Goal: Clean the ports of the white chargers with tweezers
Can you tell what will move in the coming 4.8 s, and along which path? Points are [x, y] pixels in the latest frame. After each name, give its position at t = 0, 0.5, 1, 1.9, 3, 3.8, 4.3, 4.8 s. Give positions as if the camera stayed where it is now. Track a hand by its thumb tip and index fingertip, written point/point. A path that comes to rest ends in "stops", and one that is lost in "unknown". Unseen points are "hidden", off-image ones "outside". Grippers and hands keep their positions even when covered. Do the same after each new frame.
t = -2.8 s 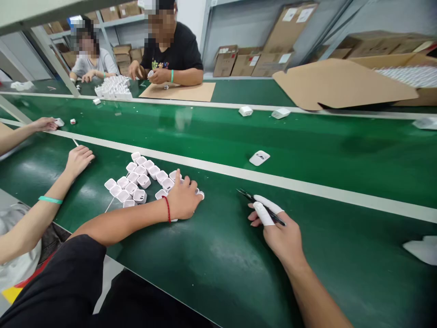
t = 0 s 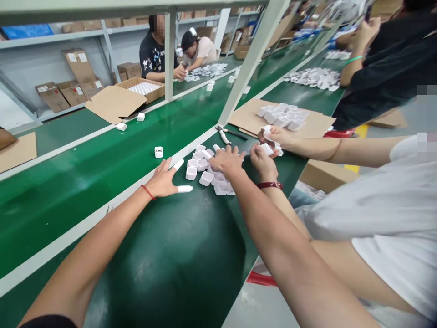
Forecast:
black tweezers: [109, 211] [109, 211] [109, 211] [109, 211] [109, 211] [108, 223] [88, 222] [132, 209]
bunch of white charger shells: [213, 169] [209, 184] [165, 243] [173, 249] [157, 263] [122, 296] stops
white charger shell: hidden [199, 151] [199, 151] [197, 153] [171, 205] [152, 207] [129, 210] [115, 223]
left hand: [189, 190]/[179, 163] [194, 184]/[191, 172] [145, 246]/[147, 237] [171, 243]/[171, 224] [178, 265]/[179, 249] [98, 247]/[100, 242] [74, 253]/[80, 251] [95, 243]/[98, 248]
right hand: [212, 157]/[217, 153] [203, 169]/[204, 168] [168, 223]/[169, 210] [196, 167]/[195, 159] [166, 209]/[163, 202] [142, 207]/[142, 204] [119, 213]/[123, 212] [125, 221]/[116, 212]

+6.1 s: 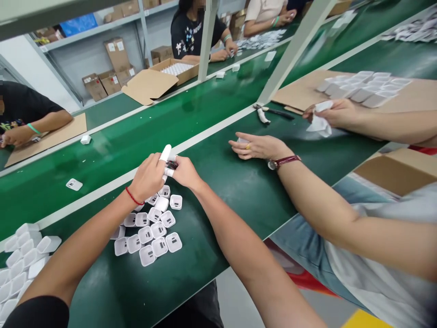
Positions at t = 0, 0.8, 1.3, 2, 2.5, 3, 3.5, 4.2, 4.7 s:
black tweezers: [172, 164] [187, 150] [188, 154] [165, 173] [164, 175] hidden hidden [175, 161] [196, 154]
white charger shell: [164, 166] [154, 174] [145, 176] [141, 175] [143, 175] [147, 177] [150, 177] [142, 171] [143, 170]
charger circuit insert: hidden [174, 152] [162, 158] [146, 173] [144, 174] [149, 177] [150, 176] [139, 170] [144, 171]
left hand: [156, 174]/[166, 159] [156, 177]/[151, 157] [153, 183]/[148, 166] [147, 182]/[146, 166] [145, 183]/[146, 166] [145, 187]/[148, 168] [148, 176]/[152, 172] [135, 173]/[135, 170] [142, 170]/[138, 163]
right hand: [157, 169]/[159, 160] [166, 156]/[169, 145] [163, 164]/[162, 150] [146, 183]/[148, 171] [146, 183]/[145, 170] [145, 187]/[144, 172] [165, 179]/[163, 175] [174, 164]/[173, 160] [183, 144]/[177, 154]

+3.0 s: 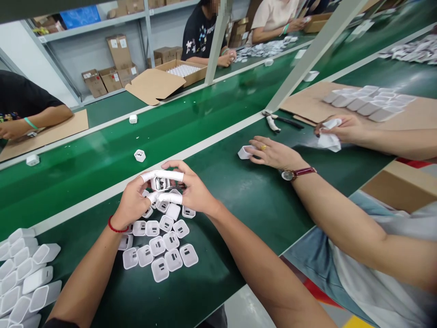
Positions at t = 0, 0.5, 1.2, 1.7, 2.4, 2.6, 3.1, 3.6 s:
black tweezers: hidden hidden [184, 165] [212, 159] [174, 186] [168, 190] [157, 201] [185, 170]
white charger shell: [160, 183] [162, 183] [155, 177] [154, 175] [148, 174] [149, 174] [149, 175] [144, 170]
charger circuit insert: [163, 183] [162, 182] [152, 175] [155, 176] [150, 174] [151, 174] [151, 175] [142, 169]
left hand: [156, 194]/[160, 174] [161, 182]/[164, 178] [148, 179]/[147, 175] [155, 175]/[148, 167] [150, 174]/[142, 165] [152, 176]/[145, 167] [149, 176]/[143, 168] [141, 170]/[142, 164]
right hand: [160, 196]/[159, 178] [177, 185]/[174, 180] [182, 168]/[181, 164] [200, 149]/[190, 158] [165, 185]/[161, 181] [164, 191]/[159, 187] [156, 199]/[152, 191] [181, 169]/[175, 162]

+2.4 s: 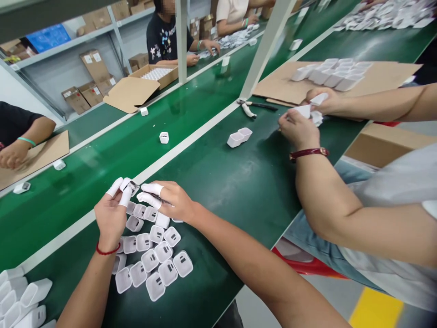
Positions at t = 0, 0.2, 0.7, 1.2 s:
black tweezers: [156, 196] [151, 201] [143, 214] [167, 176]
charger circuit insert: [132, 187] [132, 187] [133, 188] [118, 185]
left hand: [130, 188]/[122, 179] [132, 189]/[125, 181] [130, 189]/[124, 182] [116, 187]/[119, 180]
right hand: [146, 197]/[142, 193] [146, 203]/[142, 199] [142, 212]/[137, 204] [163, 176]/[157, 169]

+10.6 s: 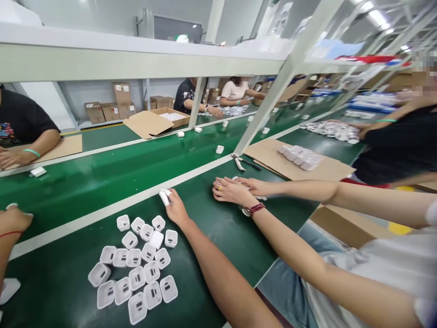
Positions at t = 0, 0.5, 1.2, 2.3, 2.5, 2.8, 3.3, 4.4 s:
black tweezers: hidden [160, 202] [167, 204] [163, 208] [161, 209] [163, 209] [157, 223] [142, 244]
white charger shell: hidden [127, 204] [122, 223] [127, 221] [124, 224] [121, 222] [130, 221] [130, 225]
charger circuit insert: hidden hidden [152, 201] [149, 207] [148, 208] [146, 207] [141, 214] [127, 226]
left hand: [39, 204]/[26, 210] [125, 203]/[128, 191] [121, 227]/[130, 216] [134, 228]/[130, 213] [136, 232]/[124, 216] [137, 228]/[124, 213] [137, 231]/[135, 212] [129, 231]/[134, 216]
right hand: [163, 196]/[159, 192] [152, 203]/[151, 196] [154, 201]/[150, 199] [152, 200]/[148, 203] [150, 202]/[147, 203] [146, 209]/[146, 199] [144, 221]/[144, 204] [136, 232]/[128, 219]

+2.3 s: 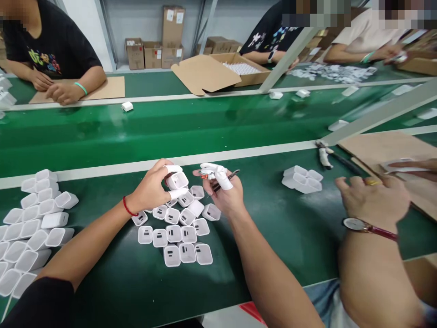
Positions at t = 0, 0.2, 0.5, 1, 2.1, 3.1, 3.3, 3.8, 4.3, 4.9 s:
black tweezers: [225, 179] [223, 179] [225, 180] [217, 193] [198, 210] [198, 210] [204, 216] [199, 215] [197, 213] [198, 208]
charger circuit insert: [206, 173] [204, 174] [201, 172] [196, 178] [180, 186] [180, 186] [184, 190] [181, 188] stops
left hand: [183, 190]/[183, 174] [187, 195]/[175, 175] [188, 190]/[175, 171] [186, 193]/[184, 173] [173, 190]/[183, 177] [171, 191]/[185, 179] [169, 190]/[186, 177] [170, 191]/[186, 177] [170, 192]/[187, 179] [179, 194]/[187, 179]
right hand: [217, 167]/[202, 168] [213, 168]/[201, 168] [204, 174]/[201, 163] [197, 186]/[205, 168] [187, 194]/[187, 179] [186, 196]/[186, 182] [190, 202]/[192, 186] [186, 199]/[188, 185] [188, 197]/[187, 185] [186, 194]/[188, 184]

